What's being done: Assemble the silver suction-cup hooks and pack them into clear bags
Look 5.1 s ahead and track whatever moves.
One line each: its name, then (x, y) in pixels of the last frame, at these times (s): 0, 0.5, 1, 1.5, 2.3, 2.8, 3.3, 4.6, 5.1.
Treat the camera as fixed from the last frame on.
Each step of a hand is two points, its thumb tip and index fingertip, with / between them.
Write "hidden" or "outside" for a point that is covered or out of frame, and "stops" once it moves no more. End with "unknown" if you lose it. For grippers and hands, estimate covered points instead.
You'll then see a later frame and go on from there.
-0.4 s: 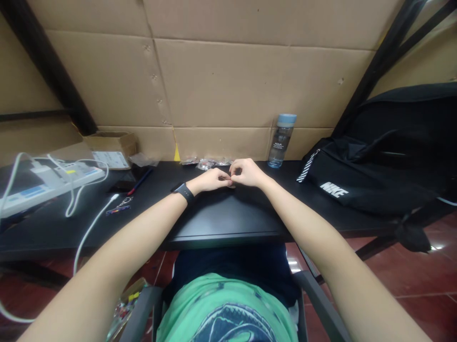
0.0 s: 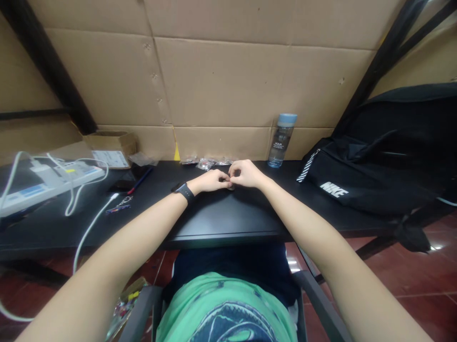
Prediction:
silver suction-cup disc: hidden hidden hidden hidden hidden (257, 171) (253, 164) (241, 172) (243, 172)
left hand: (232, 186)/(231, 187) (232, 188)/(231, 188) (232, 190)/(233, 187) (209, 178)/(212, 173) (205, 181)/(210, 177) (204, 180)/(210, 176) (205, 178)/(209, 177) (212, 170)/(215, 169) (214, 173)/(216, 174)
right hand: (232, 179)/(232, 180) (232, 182)/(230, 182) (239, 176)/(234, 167) (249, 182)/(245, 175) (256, 180)/(250, 174) (256, 179)/(253, 173) (248, 168)/(247, 166) (242, 173)/(239, 171) (245, 175)/(240, 169)

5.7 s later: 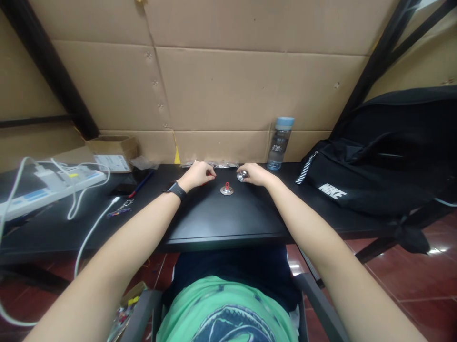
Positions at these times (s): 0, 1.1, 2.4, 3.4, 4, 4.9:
silver suction-cup disc: (241, 176) (231, 170) (230, 163) (230, 161) (229, 162) (226, 165)
small red hook clip: (214, 176) (221, 172) (225, 166) stops
left hand: (213, 177)/(215, 178) (225, 176)/(222, 173) (227, 166)/(227, 167) (226, 166)/(227, 165) (226, 166)/(227, 167) (226, 170)/(226, 170)
right hand: (244, 181)/(237, 173) (229, 175)/(226, 165) (226, 169)/(225, 158) (224, 167)/(227, 159) (224, 166)/(226, 160) (223, 173)/(224, 161)

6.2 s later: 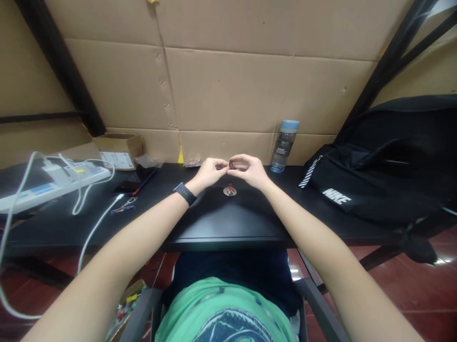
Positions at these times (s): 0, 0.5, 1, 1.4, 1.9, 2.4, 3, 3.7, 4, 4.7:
silver suction-cup disc: (232, 164) (233, 163) (231, 166) (231, 164) (230, 164) (229, 166) (227, 168) (220, 174) (218, 180) (233, 180)
small red hook clip: (231, 166) (232, 164) (233, 168) (234, 164) (233, 163) (232, 163) (232, 165) (221, 171) (218, 176) (233, 175)
left hand: (231, 168)/(232, 169) (232, 167)/(232, 165) (230, 170)/(228, 164) (231, 163)/(233, 164) (233, 163)/(233, 160) (234, 165)/(234, 161) (234, 172)/(233, 166) (222, 171)/(224, 172) (218, 178)/(218, 180) (232, 176)/(232, 178)
right hand: (228, 174)/(230, 161) (229, 173)/(231, 160) (227, 176)/(228, 164) (227, 173)/(229, 162) (229, 171)/(230, 165) (232, 168)/(231, 167) (236, 164)/(235, 165) (235, 166)/(233, 167) (234, 169)/(232, 169) (240, 168)/(233, 162)

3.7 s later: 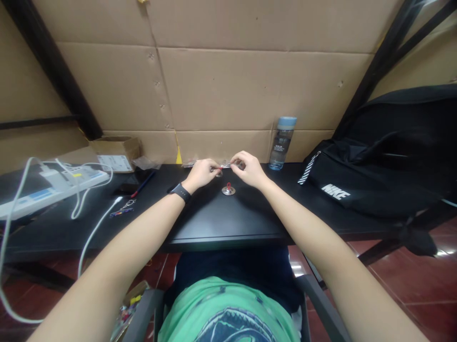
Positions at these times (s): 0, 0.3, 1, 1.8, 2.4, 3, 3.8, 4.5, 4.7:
silver suction-cup hook with red clip: (228, 190) (228, 190) (228, 190) (231, 191) (226, 192) (233, 189) (233, 188) (231, 165) (230, 164)
silver suction-cup disc: (218, 174) (216, 179) (231, 179) (229, 185) (218, 181) (224, 189) (220, 186) (225, 165) (226, 164)
small red hook clip: (219, 170) (216, 176) (231, 174) (224, 177) (219, 179) (223, 183) hidden hidden hidden
left hand: (220, 170)/(222, 171) (216, 177)/(217, 179) (230, 175)/(230, 177) (233, 186)/(233, 189) (220, 179)/(219, 182) (221, 187)/(227, 187) (221, 182)/(219, 184) (223, 163)/(224, 168) (225, 163)/(226, 166)
right hand: (232, 165)/(231, 166) (232, 168)/(229, 168) (238, 166)/(231, 161) (237, 194)/(234, 189) (229, 197)/(225, 191) (238, 187)/(235, 188) (235, 188)/(235, 188) (234, 164)/(234, 166) (230, 166)/(231, 167)

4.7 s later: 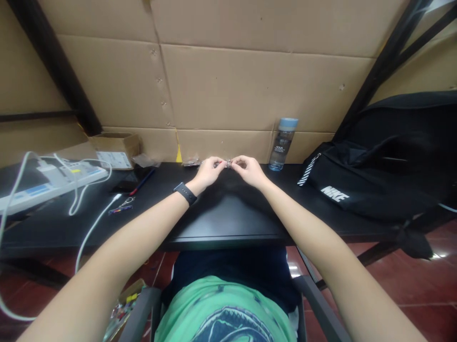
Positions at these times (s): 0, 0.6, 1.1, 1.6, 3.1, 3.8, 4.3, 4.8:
silver suction-cup hook with red clip: (231, 163) (231, 166) (232, 165) (232, 173) (229, 185) stops
silver suction-cup disc: (227, 163) (227, 166) (228, 165) (227, 173) hidden hidden hidden hidden
left hand: (226, 163)/(227, 166) (226, 165)/(227, 167) (225, 163)/(226, 166) (222, 167)/(223, 168) (193, 169)/(183, 163) (199, 170)/(194, 162) (194, 164)/(192, 157) (198, 170)/(197, 163)
right hand: (232, 166)/(233, 167) (230, 166)/(228, 160) (227, 172)/(225, 159) (229, 179)/(222, 169) (229, 191)/(225, 186) stops

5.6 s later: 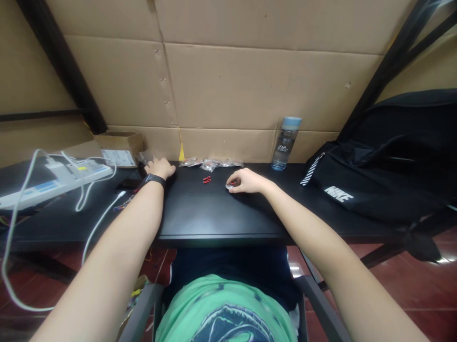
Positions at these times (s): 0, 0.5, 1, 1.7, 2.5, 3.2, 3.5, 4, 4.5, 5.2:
silver suction-cup hook with red clip: (231, 186) (230, 186) (230, 187) (252, 155) (242, 168) (236, 184) stops
small clear plastic bag: (148, 157) (147, 158) (179, 136) (235, 176) (238, 186) (233, 189) stops
left hand: (176, 166)/(165, 163) (173, 162)/(163, 155) (177, 147)/(176, 128) (230, 188)/(243, 165) (232, 188)/(237, 186) (232, 187)/(231, 183) (231, 187)/(234, 183) (230, 188)/(228, 187) (229, 190)/(231, 189) (228, 189)/(234, 189)
right hand: (232, 191)/(227, 187) (231, 191)/(227, 187) (231, 192)/(227, 188) (250, 159)/(251, 154) (241, 173)/(241, 168) (237, 190)/(235, 186) (238, 190)/(235, 185) (236, 189)/(231, 185) (237, 191)/(233, 187) (241, 190)/(238, 184)

